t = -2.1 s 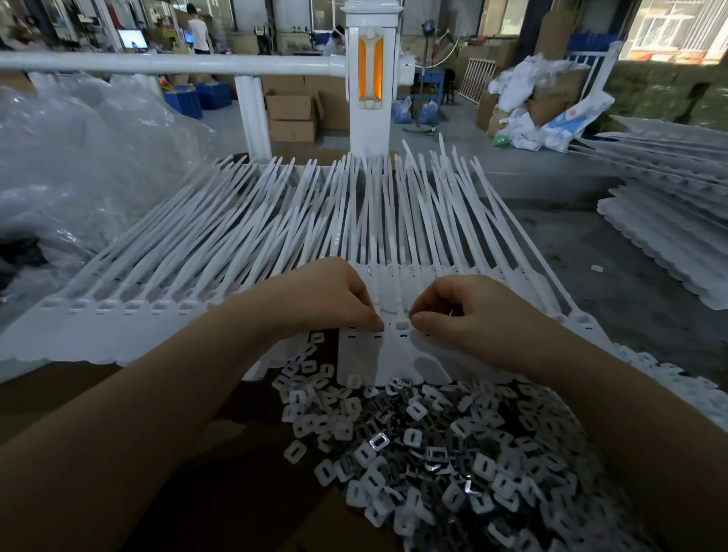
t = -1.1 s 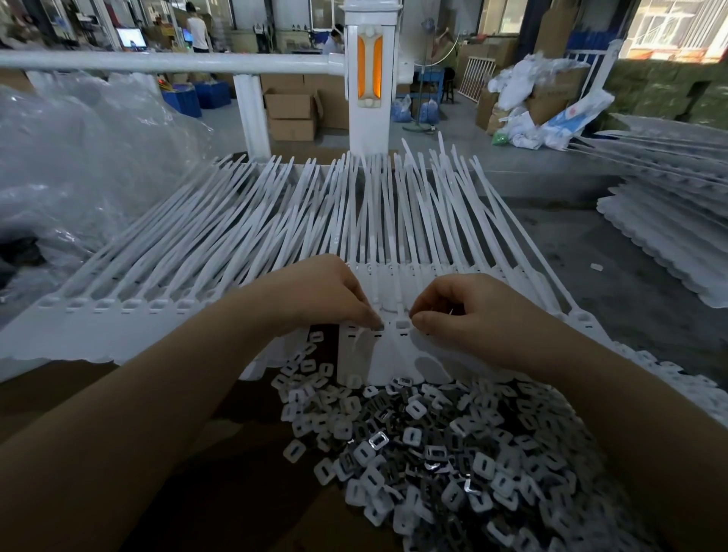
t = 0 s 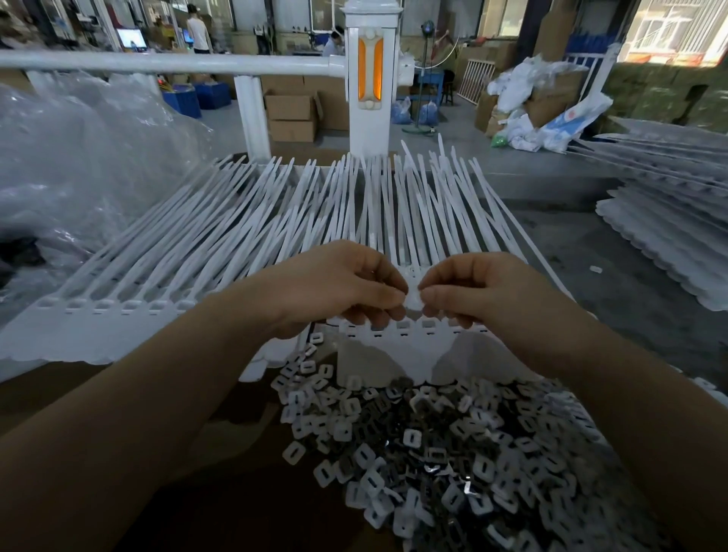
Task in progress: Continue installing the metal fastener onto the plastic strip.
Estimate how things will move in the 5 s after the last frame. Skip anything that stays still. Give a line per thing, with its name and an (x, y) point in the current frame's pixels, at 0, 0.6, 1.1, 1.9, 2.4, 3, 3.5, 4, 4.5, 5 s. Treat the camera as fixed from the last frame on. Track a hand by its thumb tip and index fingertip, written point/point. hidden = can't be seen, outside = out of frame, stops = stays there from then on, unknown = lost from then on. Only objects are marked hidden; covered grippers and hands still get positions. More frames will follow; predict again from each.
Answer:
white plastic cap: (419, 302) (409, 302) (376, 306) (377, 327) (377, 327) (376, 326) hidden hidden hidden hidden
small metal fastener: hidden hidden hidden hidden hidden (401, 374) (416, 295) (416, 290) (409, 308) (406, 324)
left hand: (398, 298)/(402, 298) (409, 295)/(406, 302) (379, 302)/(375, 312) (389, 328)/(371, 324) (391, 328)/(362, 312) (375, 264)/(364, 276) (419, 290)/(420, 314) (409, 297)/(408, 300) (408, 301)/(402, 308) (408, 311)/(392, 317)
right hand: (419, 297)/(416, 293) (413, 302)/(412, 299) (411, 311)/(412, 312) (409, 317)/(409, 314) (400, 337)/(399, 337) (398, 368)/(393, 369) (420, 296)/(413, 289) (418, 291)/(419, 296) (423, 299)/(420, 302) (419, 308)/(415, 312)

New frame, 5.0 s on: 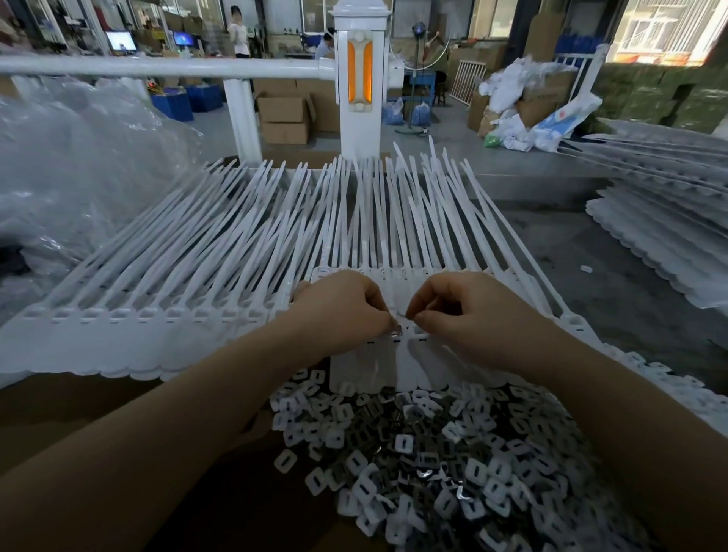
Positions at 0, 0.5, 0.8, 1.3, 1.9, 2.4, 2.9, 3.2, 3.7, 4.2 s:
white plastic cap: (404, 445) (404, 445) (404, 445) (404, 445) (404, 445) (404, 445) (404, 445) (404, 445) (408, 437) (413, 429)
left hand: (401, 314)/(384, 321) (402, 325)/(387, 318) (392, 337)/(396, 325) (399, 336)/(395, 323) (391, 337)/(396, 323) (391, 342)/(399, 329) (389, 341)/(399, 328) (402, 347)/(410, 334) unknown
right hand: (411, 310)/(407, 315) (414, 319)/(392, 326) (415, 321)/(390, 325) (419, 316)/(395, 320) (416, 314)/(400, 318) (419, 319)/(403, 328) (415, 317)/(402, 325) (406, 319)/(404, 324) (406, 319)/(407, 324) (410, 313)/(405, 318)

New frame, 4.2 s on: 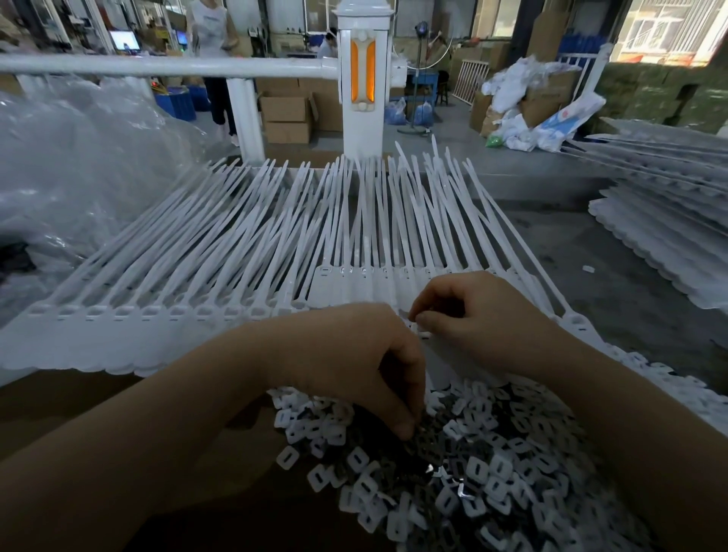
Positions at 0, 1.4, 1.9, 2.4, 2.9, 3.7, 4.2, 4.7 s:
white plastic seal strip sheet: (448, 348) (448, 348) (449, 348) (449, 350) (448, 349) (438, 345) (432, 345) (431, 346)
white plastic cap: (414, 428) (394, 296) (397, 328) (398, 331) (399, 332) hidden hidden hidden
left hand: (406, 457)/(421, 420) (396, 289)/(392, 301) (397, 307)/(386, 324) (397, 313)/(390, 326) (403, 321)/(381, 320) (383, 311)/(378, 303) (377, 310)/(372, 308) (381, 292)/(384, 293)
right hand: (411, 313)/(407, 318) (421, 292)/(414, 297) (417, 300)/(411, 305) (416, 302)/(410, 306) (416, 303)/(409, 308) (399, 406)/(390, 395) (400, 430)/(391, 418) (398, 369)/(398, 365)

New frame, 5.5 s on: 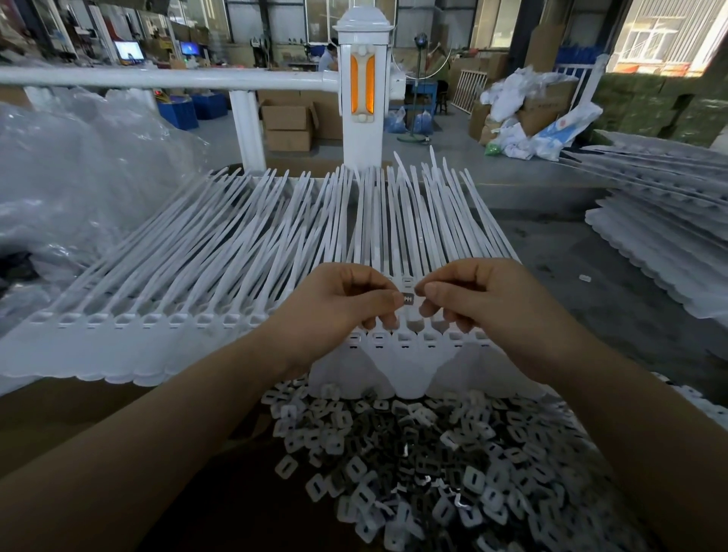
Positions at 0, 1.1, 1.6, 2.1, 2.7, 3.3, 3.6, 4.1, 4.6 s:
white plastic seal strip sheet: (431, 353) (432, 355) (431, 354) (431, 355) (430, 354) (430, 354) (430, 354) (420, 360) (417, 359)
small metal fastener: (407, 298) (402, 338) (404, 339) (405, 338) (403, 339) (401, 340) (401, 340) (401, 340) hidden
white plastic cap: hidden (451, 436) (451, 436) (451, 436) (456, 416) (406, 309) (406, 307) (402, 324) (401, 334)
left hand: (399, 300)/(404, 310) (396, 344)/(398, 324) (399, 342)/(403, 329) (399, 341)/(411, 333) (457, 413)/(462, 404) (405, 310)/(407, 322) (404, 303)/(402, 314) (404, 316)/(396, 324) (402, 329)/(391, 335)
right hand: (425, 288)/(414, 289) (398, 329)/(408, 335) (409, 330)/(396, 336) (417, 313)/(410, 316) (417, 311)/(408, 312) (417, 299)/(412, 301) (407, 307)/(407, 312) (411, 330)/(398, 320) (410, 334)/(397, 320)

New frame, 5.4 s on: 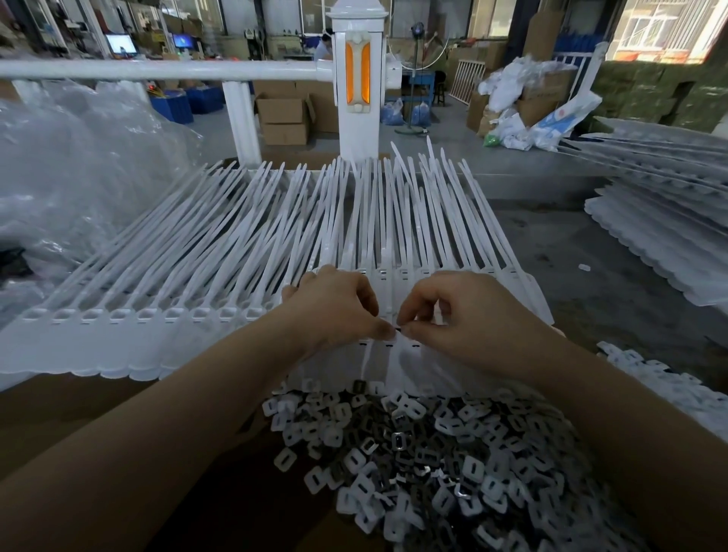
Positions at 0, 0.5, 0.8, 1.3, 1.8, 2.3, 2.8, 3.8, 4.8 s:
small metal fastener: (358, 401) (358, 397) (361, 394) (422, 313) (420, 322) (414, 327) (407, 327) (427, 330) (407, 295)
left hand: (399, 330)/(376, 315) (381, 326)/(374, 318) (385, 325)/(375, 317) (387, 316)/(377, 314) (412, 331)/(408, 323) (410, 323)/(403, 322) (407, 328)/(403, 322) (420, 350)/(431, 341) (395, 289)/(392, 289)
right hand: (396, 328)/(393, 324) (358, 394)/(339, 389) (358, 388)/(351, 388) (417, 307)/(417, 310) (413, 308)/(417, 320) (410, 309)/(414, 322) (403, 318)/(410, 326) (414, 304)/(413, 307) (406, 286)/(404, 299)

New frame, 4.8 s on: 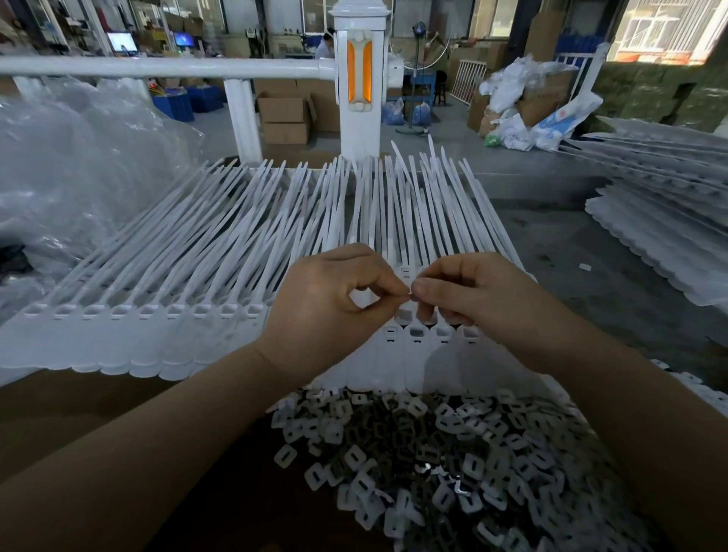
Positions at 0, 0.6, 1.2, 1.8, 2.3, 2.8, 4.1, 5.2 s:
small metal fastener: (409, 294) (410, 288) (405, 316) (406, 326) (405, 326) (406, 328) hidden hidden
left hand: (397, 287)/(395, 287) (401, 284)/(400, 289) (397, 308)/(397, 307) (399, 324)/(399, 324) (402, 324)/(399, 324) (401, 324)/(401, 323) (394, 338)/(425, 331) (376, 318)/(404, 321)
right hand: (409, 284)/(406, 297) (413, 285)/(407, 289) (416, 296)/(417, 302) (409, 317)/(418, 326) (412, 323)/(412, 323) (406, 318)/(414, 329) (415, 305)/(410, 302) (383, 449)/(370, 425)

